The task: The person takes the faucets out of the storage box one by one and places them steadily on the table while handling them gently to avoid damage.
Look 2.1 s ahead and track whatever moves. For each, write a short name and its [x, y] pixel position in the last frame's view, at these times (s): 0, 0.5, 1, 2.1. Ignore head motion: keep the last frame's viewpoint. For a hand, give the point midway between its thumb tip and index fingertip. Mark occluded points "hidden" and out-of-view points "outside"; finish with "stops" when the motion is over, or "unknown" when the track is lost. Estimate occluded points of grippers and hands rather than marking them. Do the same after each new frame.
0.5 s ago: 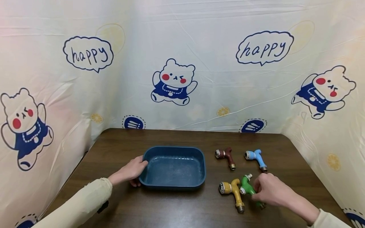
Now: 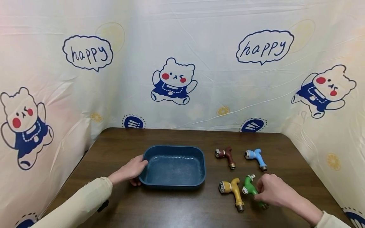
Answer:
green faucet: [253, 190] [256, 192] [259, 192] [266, 193]
right hand: [253, 198] [255, 200] [259, 200] [265, 200]

